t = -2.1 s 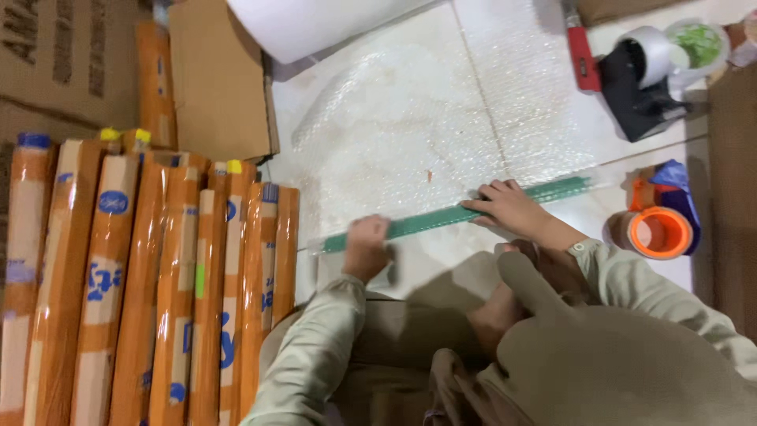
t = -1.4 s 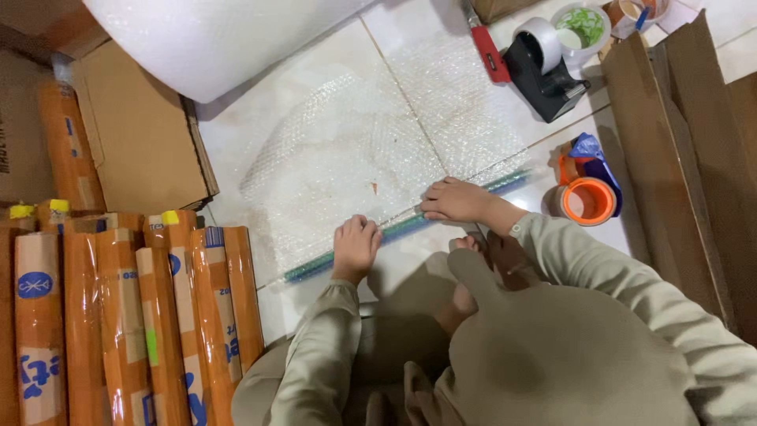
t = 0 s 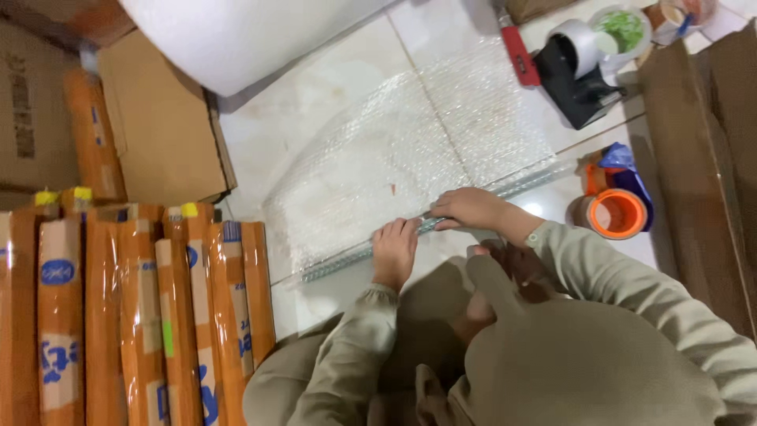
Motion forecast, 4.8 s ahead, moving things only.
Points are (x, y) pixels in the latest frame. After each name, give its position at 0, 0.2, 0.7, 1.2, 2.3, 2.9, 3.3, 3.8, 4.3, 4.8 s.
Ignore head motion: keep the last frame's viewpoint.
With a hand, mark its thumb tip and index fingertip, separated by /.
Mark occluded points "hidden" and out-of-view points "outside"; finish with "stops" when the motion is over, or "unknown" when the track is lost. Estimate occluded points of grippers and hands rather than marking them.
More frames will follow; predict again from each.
clear bubble wrap sheet: (408, 160) (410, 161) (404, 158) (411, 158) (414, 183) (414, 177) (409, 180) (421, 188) stops
left hand: (418, 233)/(417, 223) (419, 225)/(418, 222) (413, 215)/(415, 204) (412, 209)/(408, 185) (417, 247)/(407, 240) (421, 238)/(409, 226) (419, 238)/(404, 219) (417, 242)/(406, 234) (411, 226)/(409, 219) (421, 236)/(410, 215)
right hand: (435, 232)/(440, 219) (454, 229)/(454, 207) (518, 202)/(527, 164) (429, 231)/(427, 211) (428, 244)/(433, 231) (418, 223)/(424, 209) (425, 235)/(422, 215) (427, 240)/(434, 223) (421, 223)/(427, 208) (456, 225)/(444, 202)

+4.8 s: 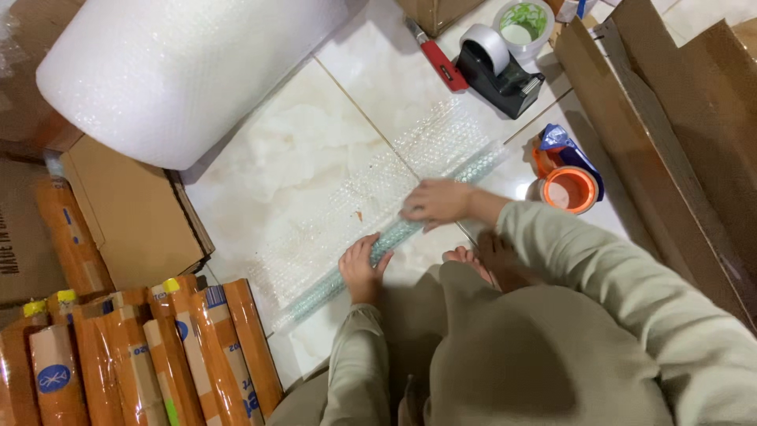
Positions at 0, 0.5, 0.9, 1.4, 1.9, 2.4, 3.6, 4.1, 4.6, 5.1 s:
clear bubble wrap sheet: (378, 213) (380, 206) (391, 213) (388, 208) (398, 228) (397, 226) (401, 232) (397, 235) (402, 231) (397, 239)
left hand: (393, 254)/(378, 236) (388, 254)/(378, 233) (400, 266)/(388, 243) (312, 319)/(305, 297) (377, 281)/(368, 269) (381, 245)/(369, 234) (385, 245)/(385, 246) (332, 292)/(344, 282) (374, 272)/(370, 259) (385, 258)/(394, 244)
right hand: (421, 235)/(404, 217) (470, 181)/(463, 149) (396, 259)/(389, 249) (386, 255)/(390, 236) (394, 264)/(399, 247) (382, 251)/(385, 242) (395, 236)/(394, 234) (391, 245)/(400, 245) (391, 252)/(401, 249) (524, 83)/(522, 73)

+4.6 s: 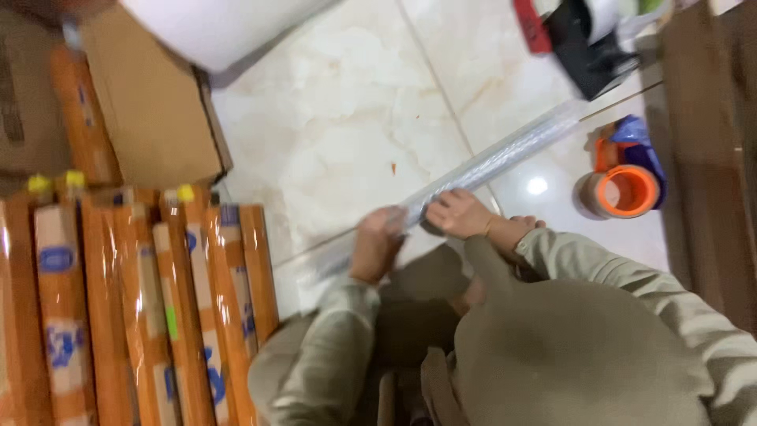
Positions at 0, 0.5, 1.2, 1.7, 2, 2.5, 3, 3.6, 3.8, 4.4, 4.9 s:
long green and blue tube: (440, 195) (433, 202) (447, 196) (437, 200) (428, 204) (424, 208) (427, 201) (428, 204) (446, 195) (466, 185) (456, 191)
clear bubble wrap sheet: (440, 195) (433, 202) (447, 196) (437, 200) (428, 204) (424, 208) (427, 201) (428, 204) (446, 195) (466, 185) (456, 191)
left hand: (399, 231)/(399, 217) (417, 219)/(429, 207) (417, 218)/(432, 214) (415, 220)/(426, 216) (415, 219)/(426, 213) (412, 224)/(425, 220) (424, 222)/(417, 217) (432, 217)/(428, 195) (473, 192)/(468, 172) (522, 156)/(525, 148) (522, 158)/(526, 155)
right hand: (425, 214)/(435, 214) (625, 62)/(626, 50) (628, 76)/(633, 86) (615, 79)/(624, 91) (603, 103)/(612, 110) (424, 210)/(424, 211) (427, 215)/(435, 209) (524, 138)/(525, 137) (520, 140)/(522, 142) (624, 68)/(630, 53) (630, 70)/(631, 77)

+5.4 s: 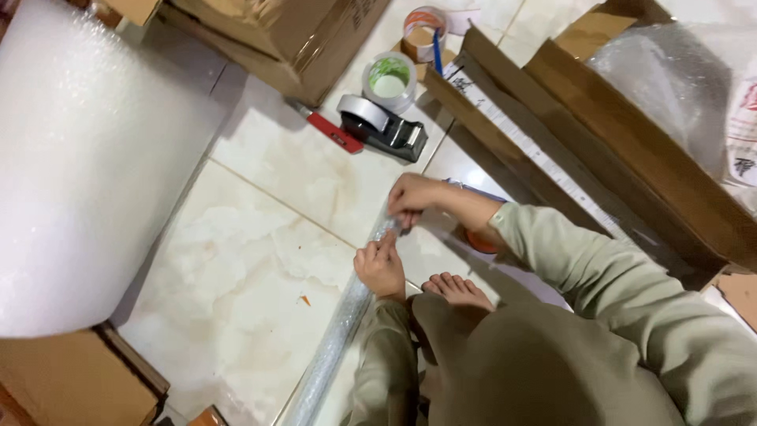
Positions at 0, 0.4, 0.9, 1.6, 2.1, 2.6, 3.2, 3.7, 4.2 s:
long green and blue tube: (349, 311) (345, 315) (345, 315) (324, 293) (322, 304) (318, 304) (312, 311) stops
clear bubble wrap sheet: (349, 311) (345, 315) (345, 315) (324, 293) (322, 304) (318, 304) (312, 311) stops
left hand: (391, 237)/(393, 235) (390, 242)/(387, 240) (372, 292)/(349, 264) (300, 399)/(298, 384) (298, 397)/(298, 394) (310, 400)/(273, 399) (301, 419)/(281, 407) (302, 413)/(288, 404) (326, 374)/(294, 357)
right hand: (387, 212)/(393, 214) (396, 226)/(404, 213) (377, 234)/(367, 231) (408, 123)/(417, 123) (418, 156)/(423, 155) (299, 379)/(301, 379) (306, 398)/(308, 389) (327, 356)/(322, 352) (468, 242)/(459, 210)

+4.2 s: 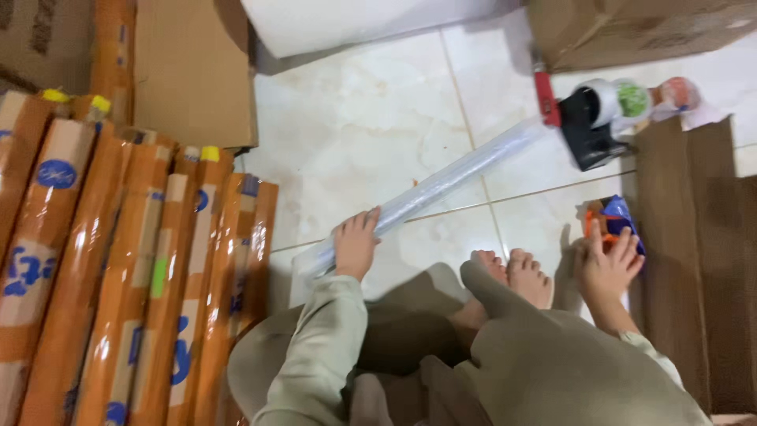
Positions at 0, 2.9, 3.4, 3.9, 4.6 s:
long green and blue tube: (423, 194) hidden (554, 116) (452, 170) (410, 148)
clear bubble wrap sheet: (423, 194) hidden (554, 116) (452, 170) (410, 148)
large roll of bubble wrap: (367, 18) outside outside outside outside
left hand: (378, 242)/(377, 208) outside (416, 250)/(389, 241) (446, 234)/(428, 205) (422, 262)/(408, 233)

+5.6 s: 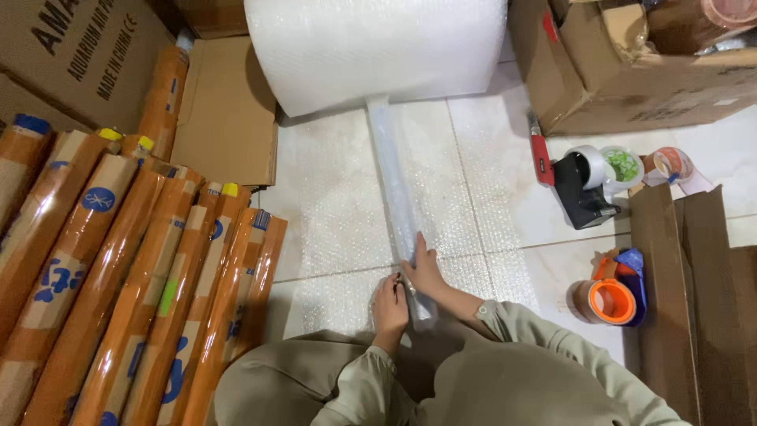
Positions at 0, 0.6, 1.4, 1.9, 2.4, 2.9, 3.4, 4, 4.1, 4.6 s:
large roll of bubble wrap: (376, 45) (376, 45) (376, 45) (376, 45) (376, 45) (376, 45) (376, 45) outside outside (378, 13)
red utility knife: (541, 156) (541, 156) (541, 156) (541, 156) (541, 156) (537, 152) (505, 156) (377, 66) (378, 69) (517, 264)
left hand: (399, 283)/(397, 274) (411, 289)/(387, 268) (415, 298)/(394, 276) (415, 300)/(394, 278) (411, 296)/(382, 272) (371, 271)/(359, 265) (356, 139)/(345, 130) (362, 138)/(348, 123) (362, 137)/(347, 124) (344, 239)/(335, 228)
right hand: (404, 265)/(419, 235) (415, 300)/(408, 262) (420, 309)/(408, 273) (425, 309)/(412, 275) (458, 285)/(442, 256) (533, 169)/(535, 154) (502, 164)/(507, 150) (392, 74)/(375, 59) (394, 78)/(375, 63) (522, 274)/(514, 263)

